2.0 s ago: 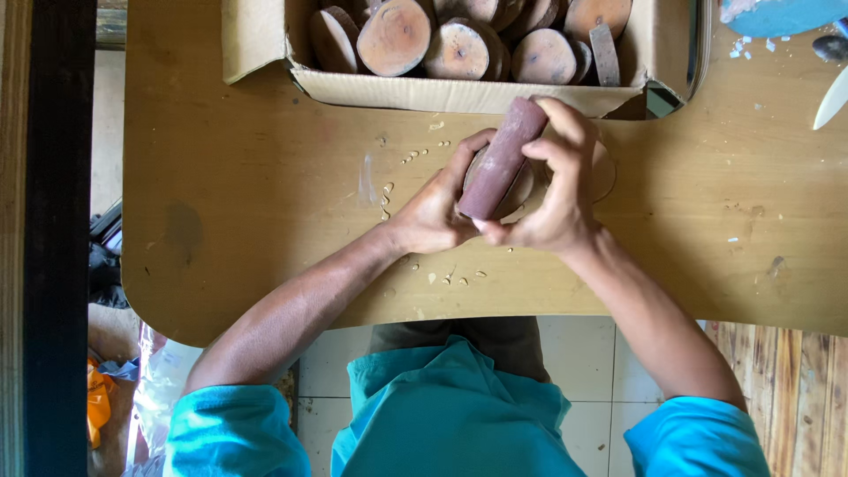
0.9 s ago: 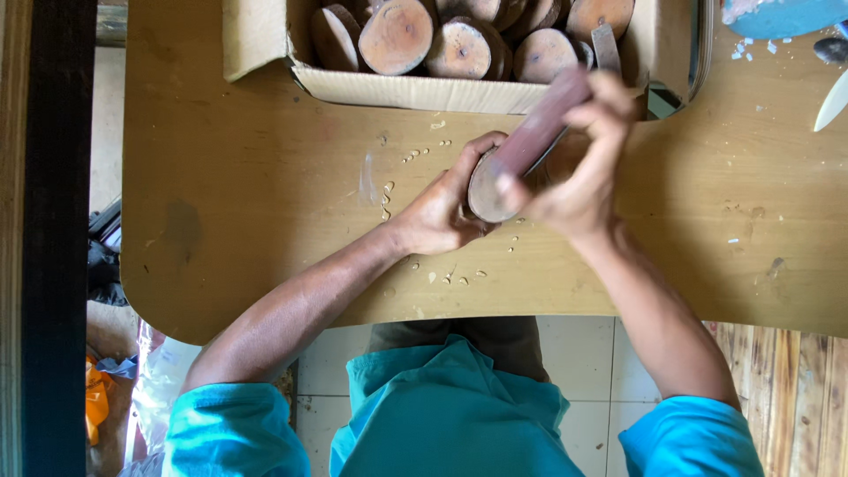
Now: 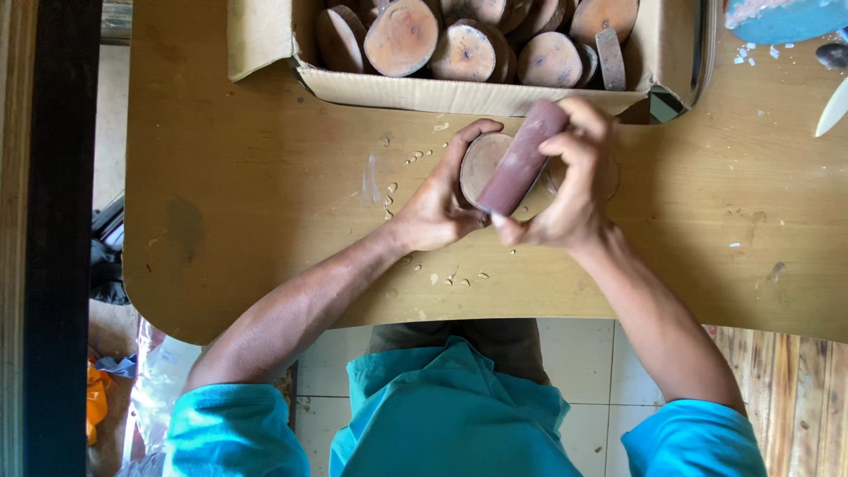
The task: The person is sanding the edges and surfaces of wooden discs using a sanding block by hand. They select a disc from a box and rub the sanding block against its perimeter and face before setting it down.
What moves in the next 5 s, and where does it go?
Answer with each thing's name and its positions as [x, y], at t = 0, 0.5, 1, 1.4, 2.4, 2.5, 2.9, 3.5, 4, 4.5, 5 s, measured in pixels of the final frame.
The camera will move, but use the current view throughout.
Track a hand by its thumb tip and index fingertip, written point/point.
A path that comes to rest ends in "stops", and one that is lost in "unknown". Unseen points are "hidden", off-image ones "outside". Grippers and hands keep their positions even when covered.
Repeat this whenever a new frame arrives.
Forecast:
maroon cylindrical sanding block: [522, 159] [539, 148] [545, 138] [513, 162] [525, 142] [530, 139] [520, 152] [521, 151] [503, 163] stops
right hand: [490, 215]/[548, 151] [508, 211]/[567, 136] [511, 193]/[573, 128] [480, 223]/[539, 149] [507, 206]/[549, 130] [510, 201]/[555, 128] [500, 214]/[538, 142] [500, 217]/[526, 158] [483, 226]/[509, 167] [480, 232]/[507, 170] [487, 238]/[506, 172]

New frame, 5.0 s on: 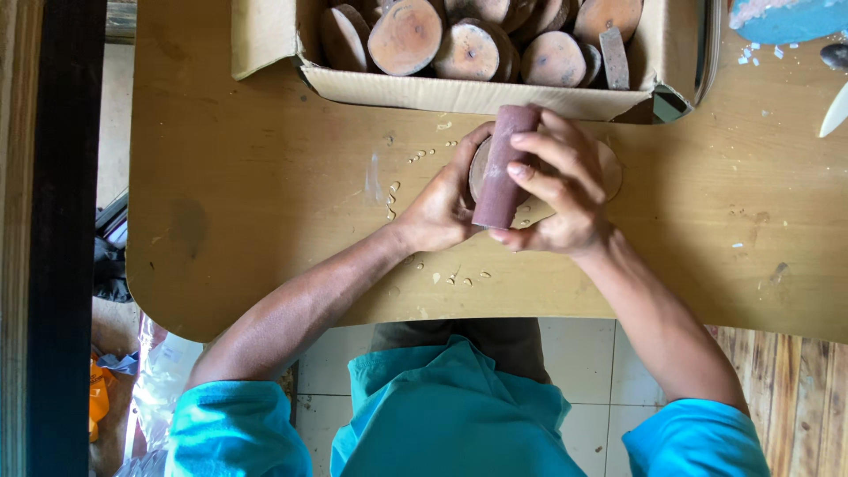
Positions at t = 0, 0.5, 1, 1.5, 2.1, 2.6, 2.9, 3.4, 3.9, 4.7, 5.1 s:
maroon cylindrical sanding block: [506, 167] [514, 180] [501, 168] [500, 171] [511, 152] [519, 148] [511, 153] [499, 162] [500, 165] [517, 146] [511, 158]
right hand: [490, 238]/[509, 172] [484, 253]/[522, 158] [467, 235]/[492, 153] [487, 237]/[491, 152] [487, 216]/[528, 130] [489, 208]/[550, 130] [483, 215]/[541, 140] [485, 227]/[533, 158] [484, 226]/[535, 166] [490, 215]/[547, 154] [485, 221]/[537, 155]

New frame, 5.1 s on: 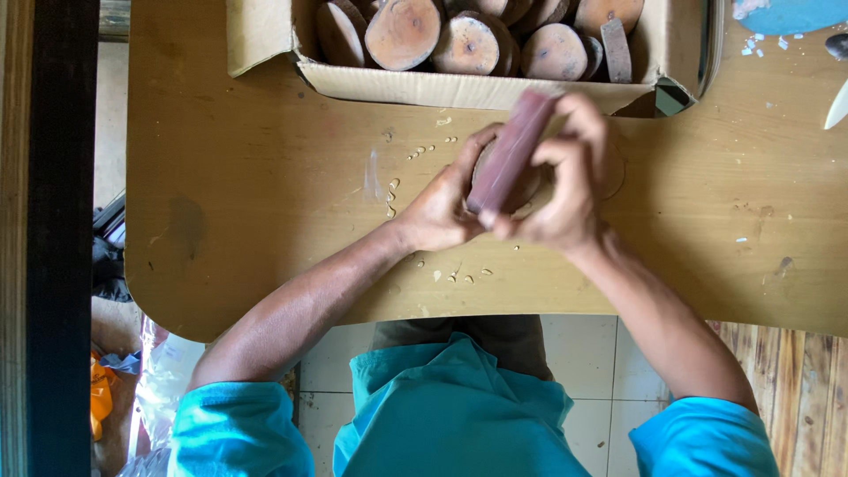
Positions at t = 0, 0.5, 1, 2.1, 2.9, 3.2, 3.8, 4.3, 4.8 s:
maroon cylindrical sanding block: [511, 152] [513, 158] [522, 151] [558, 117] [516, 154] [487, 194] [509, 160] [522, 144] [515, 156]
round wooden disc: [506, 175] [500, 166] [498, 161] [495, 156] [490, 179] [482, 174] [478, 185] [470, 176] [461, 174]
left hand: [505, 220]/[505, 128] [502, 215]/[500, 118] [500, 207]/[497, 115] [498, 202]/[491, 112] [462, 162]/[505, 134] [461, 136]/[502, 128] [463, 138]/[507, 156] [455, 135]/[499, 156] [437, 135]/[484, 142]
right hand: [485, 217]/[538, 149] [488, 223]/[546, 157] [495, 216]/[557, 151] [524, 178]/[591, 130] [500, 225]/[547, 152] [474, 266]/[521, 189] [478, 231]/[538, 162] [488, 207]/[553, 144] [487, 219]/[544, 154]

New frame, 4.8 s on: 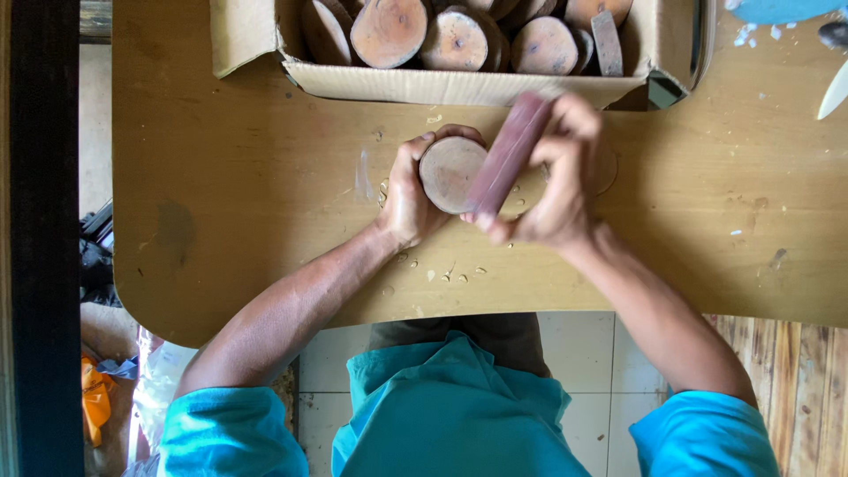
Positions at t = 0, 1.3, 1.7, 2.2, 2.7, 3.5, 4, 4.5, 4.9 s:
maroon cylindrical sanding block: [507, 156] [487, 176] [489, 165] [484, 176] [463, 202] [508, 136] [499, 150] [486, 169] [489, 161]
left hand: [429, 137]/[476, 143] [448, 138]/[491, 139] [447, 138]/[487, 139] [455, 139]/[492, 148] [455, 143]/[493, 144] [447, 142]/[488, 138] [446, 142]/[488, 131] stops
right hand: [481, 221]/[537, 154] [472, 251]/[516, 146] [470, 232]/[520, 117] [473, 253]/[513, 129] [455, 278]/[482, 161] [490, 212]/[550, 92] [470, 218]/[533, 104] [464, 236]/[513, 124] [462, 230]/[518, 118]

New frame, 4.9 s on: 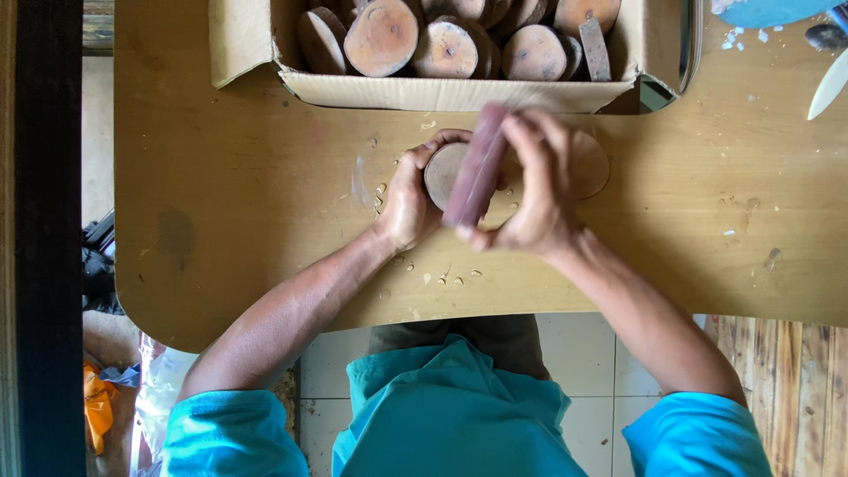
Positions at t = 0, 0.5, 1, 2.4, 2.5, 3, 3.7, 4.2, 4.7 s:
maroon cylindrical sanding block: [477, 167] [461, 193] [472, 175] [495, 146] [489, 156] [469, 188] [491, 153] [499, 149] [494, 158]
round wooden disc: [457, 178] [457, 178] [456, 176] [456, 178] [456, 181] [463, 184] [471, 188] [460, 182] [458, 181]
left hand: [436, 148]/[479, 136] [437, 150]/[476, 137] [433, 148]/[474, 137] [430, 145]/[473, 136] [433, 144]/[477, 135] [439, 153]/[479, 150] [459, 146]/[499, 146] [443, 141]/[488, 139] [441, 143]/[482, 134]
right hand: [453, 234]/[504, 125] [448, 259]/[483, 147] [452, 244]/[501, 133] [465, 212]/[536, 103] [460, 228]/[521, 114] [447, 257]/[494, 144] [462, 220]/[527, 114] [466, 222]/[540, 107] [464, 225]/[529, 116]

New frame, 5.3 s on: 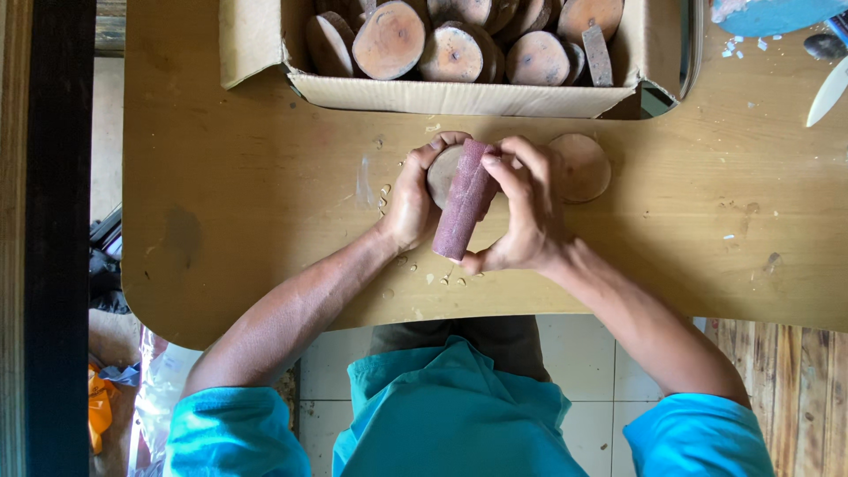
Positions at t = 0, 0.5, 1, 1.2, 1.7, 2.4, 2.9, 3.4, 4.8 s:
maroon cylindrical sanding block: [465, 199] [463, 196] [466, 196] [498, 154] [494, 159] [477, 176] [486, 164] [495, 155] [490, 162]
left hand: [440, 141]/[475, 136] [444, 142]/[478, 141] [443, 143]/[479, 139] [437, 139]/[471, 141] [437, 144]/[469, 141] [450, 144]/[482, 143] [451, 147]/[484, 141] [436, 140]/[471, 135] [425, 139]/[458, 132]
right hand: [446, 257]/[488, 158] [447, 258]/[487, 155] [452, 254]/[488, 155] [470, 218]/[534, 112] [468, 236]/[526, 117] [454, 243]/[506, 138] [460, 223]/[515, 126] [468, 216]/[527, 116] [462, 227]/[524, 123]

